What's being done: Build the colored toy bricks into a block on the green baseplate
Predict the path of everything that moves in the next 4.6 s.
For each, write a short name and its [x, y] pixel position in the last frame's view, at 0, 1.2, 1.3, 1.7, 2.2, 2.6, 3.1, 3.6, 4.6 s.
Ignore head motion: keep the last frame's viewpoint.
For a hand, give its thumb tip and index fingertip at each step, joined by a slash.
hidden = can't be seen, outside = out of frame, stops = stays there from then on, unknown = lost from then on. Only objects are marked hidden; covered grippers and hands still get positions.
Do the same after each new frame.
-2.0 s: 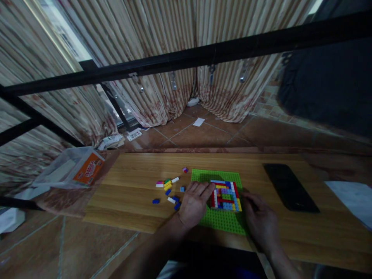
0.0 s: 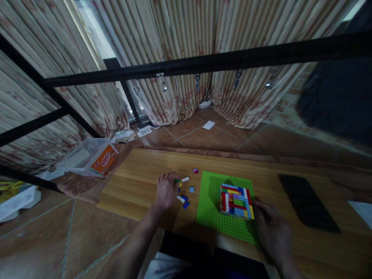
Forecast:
green toy brick: [176, 181] [221, 224] [222, 226] [224, 227] [225, 218] [225, 222] [231, 191] [225, 190] [225, 190]
yellow toy brick: [180, 184] [210, 222] [213, 225] [217, 225] [218, 218] [217, 221] [216, 207] [220, 206] hidden
left hand: [177, 182]/[179, 182] [214, 225]/[220, 219] [219, 231]/[224, 224] [225, 230]/[226, 228] [224, 222]/[228, 215] [224, 225]/[227, 224] [214, 204]/[218, 194] [217, 202]/[222, 191] [218, 203]/[223, 190]
right hand: [256, 209]/[252, 204] [234, 230]/[227, 220] [229, 234]/[220, 224] [231, 233]/[223, 227] [230, 225]/[223, 218] [231, 228]/[224, 223] [236, 196]/[232, 193] [229, 191]/[225, 190] [231, 189]/[229, 188]

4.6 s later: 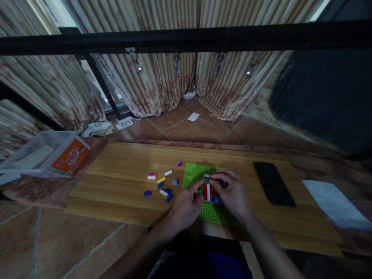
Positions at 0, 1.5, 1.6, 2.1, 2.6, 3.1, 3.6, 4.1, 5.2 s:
left hand: [200, 194]/[205, 181] [199, 196]/[208, 182] [199, 196]/[209, 182] [192, 195]/[195, 183] [199, 196]/[206, 182] [199, 197]/[205, 181] [200, 197]/[206, 181] [199, 198]/[205, 181] [201, 201]/[206, 185]

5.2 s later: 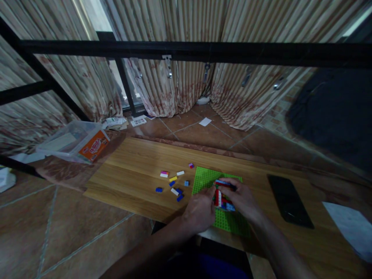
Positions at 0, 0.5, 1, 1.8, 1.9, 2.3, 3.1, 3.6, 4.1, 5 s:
yellow toy brick: hidden hidden [198, 210] [193, 214] [189, 205] [184, 193] [187, 191] stops
small green toy brick: hidden hidden [194, 207] [193, 210] [189, 201] hidden hidden hidden hidden hidden
white toy brick: [181, 173] [181, 173] [181, 173] [181, 173] [181, 173] [181, 173] [186, 181] [256, 212] [259, 215] [257, 202]
left hand: [212, 204]/[218, 190] [203, 200]/[210, 190] [196, 211]/[202, 207] [171, 185]/[174, 181] [165, 181]/[169, 177] [153, 180]/[156, 173] [154, 179]/[156, 173] [200, 197]/[206, 187] [218, 203]/[223, 191] [219, 204]/[224, 191]
right hand: [220, 186]/[218, 181] [227, 182]/[225, 177] [246, 217]/[239, 212] [198, 216]/[193, 211] [194, 208]/[188, 203] [188, 183]/[182, 181] [188, 183]/[182, 182] [258, 215]/[255, 209] [259, 219]/[257, 210] [254, 207]/[251, 198]

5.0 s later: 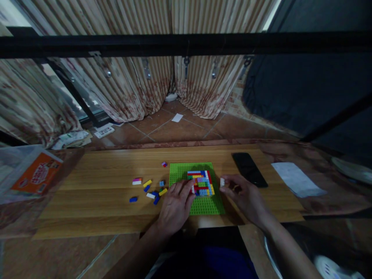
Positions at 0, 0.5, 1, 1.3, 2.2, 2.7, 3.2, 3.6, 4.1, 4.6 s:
yellow toy brick: [163, 191] [163, 191] [163, 191] [163, 191] [163, 191] [163, 191] [163, 191] [169, 194] [186, 222] [190, 210]
small green toy brick: hidden hidden hidden hidden hidden hidden hidden hidden [183, 220] [168, 215]
white toy brick: [223, 182] [195, 182] [194, 183] stops
left hand: [193, 195]/[195, 182] [193, 195]/[191, 180] [193, 196]/[192, 181] [194, 196]/[194, 181] [196, 197]/[196, 181] [187, 200]/[184, 181] [164, 195]/[166, 191] [169, 198]/[173, 195] [184, 219]/[191, 217] [178, 207]/[182, 207]
right hand: [221, 187]/[219, 180] [195, 185]/[191, 180] [194, 185]/[190, 181] [194, 186]/[189, 176] [201, 182]/[196, 178] [205, 182]/[202, 179] [217, 192]/[215, 190] [207, 204]/[203, 199] [190, 219]/[185, 212] [199, 213]/[192, 206]

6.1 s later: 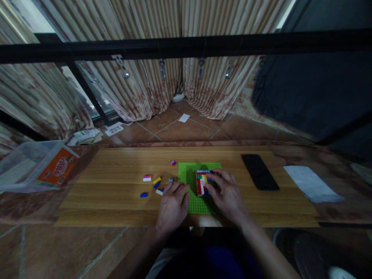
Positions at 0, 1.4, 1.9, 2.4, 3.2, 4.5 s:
left hand: [187, 192]/[191, 189] [190, 194]/[195, 190] [198, 204]/[202, 192] [203, 202]/[206, 185] [199, 197]/[206, 181] [138, 195]/[142, 181]
right hand: [207, 184]/[205, 176] [207, 185]/[202, 176] [206, 185]/[204, 179] [207, 186]/[204, 179] [211, 180]/[209, 173] [208, 173]/[206, 169]

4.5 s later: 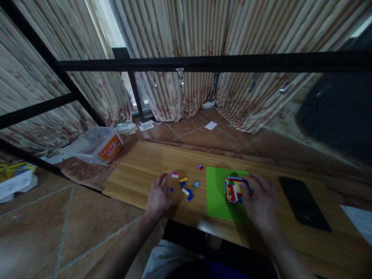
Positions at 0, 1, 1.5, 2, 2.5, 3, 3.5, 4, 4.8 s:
light blue toy brick: [197, 184] [197, 183] [244, 199] [240, 196] [239, 196] [240, 194] [240, 195] [240, 193] hidden
left hand: [168, 186]/[173, 175] [158, 164]/[158, 160] stops
right hand: [242, 183]/[238, 179] [197, 186]/[193, 185] [244, 203]/[240, 195] [243, 197]/[237, 193] [241, 198]/[236, 194] [246, 194]/[250, 181] [242, 192]/[249, 181] [245, 191]/[249, 180] [245, 196]/[257, 186]

